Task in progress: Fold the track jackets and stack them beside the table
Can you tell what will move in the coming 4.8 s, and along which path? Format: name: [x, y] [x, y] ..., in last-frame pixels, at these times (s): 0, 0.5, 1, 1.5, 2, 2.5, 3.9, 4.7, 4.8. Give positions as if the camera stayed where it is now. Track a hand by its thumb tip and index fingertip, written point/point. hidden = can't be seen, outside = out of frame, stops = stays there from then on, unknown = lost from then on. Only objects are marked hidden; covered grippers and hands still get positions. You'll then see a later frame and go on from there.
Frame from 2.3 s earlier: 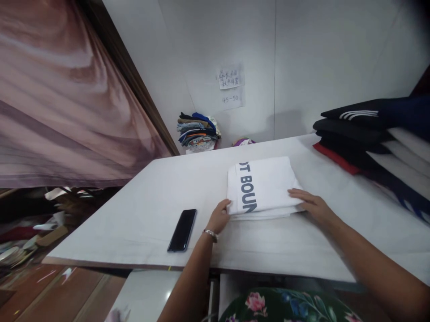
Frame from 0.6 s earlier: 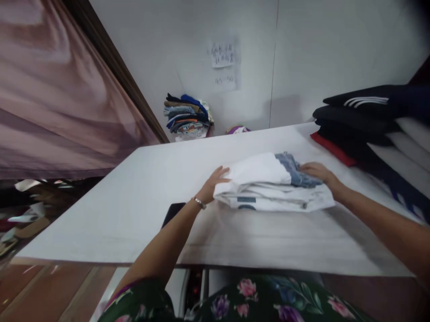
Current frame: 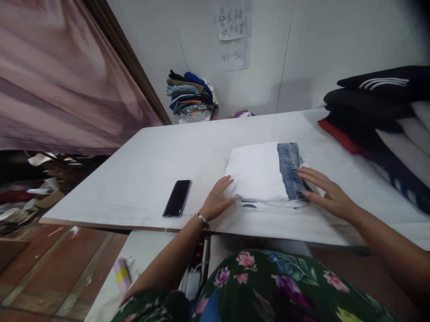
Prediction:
folded white jacket with denim trim: [267, 174] [266, 176] [265, 175] [264, 176] [262, 176] [262, 176] [264, 176] [251, 169] [251, 170]
left hand: [232, 198]/[234, 181] [235, 199]/[241, 184] [223, 200]/[235, 185] [228, 205]/[234, 185] [281, 195]/[277, 176] [279, 196]/[276, 179] [240, 158]/[232, 159] [224, 154]/[218, 150] [233, 152]/[227, 146]
right hand: [303, 193]/[294, 176] [290, 202]/[282, 186] [291, 203]/[282, 191] [292, 204]/[282, 191] [273, 164]/[271, 150] [268, 158]/[273, 150] [280, 160]/[282, 149] [284, 158]/[283, 153] [287, 158]/[287, 152]

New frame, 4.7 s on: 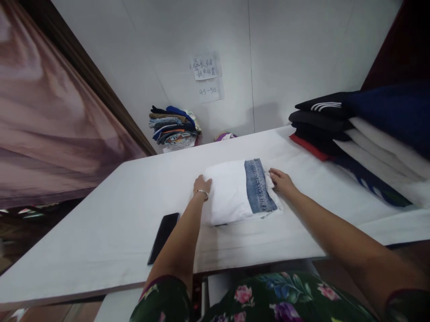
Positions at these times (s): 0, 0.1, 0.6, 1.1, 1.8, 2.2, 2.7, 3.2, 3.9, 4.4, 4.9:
left hand: [212, 180]/[206, 176] [220, 177]/[214, 172] [278, 208]/[263, 187] [274, 198]/[261, 183] [273, 199]/[261, 184] [273, 199]/[262, 184] [274, 199]/[262, 185] [257, 185]/[254, 179] [275, 216]/[273, 199] [265, 220]/[265, 203] [251, 206]/[254, 198]
right hand: [269, 174]/[268, 169] [272, 174]/[270, 168] [270, 177]/[268, 167] [270, 174]/[269, 165] [257, 159]/[257, 157] [258, 162]/[258, 159] [249, 171]/[249, 166] unknown

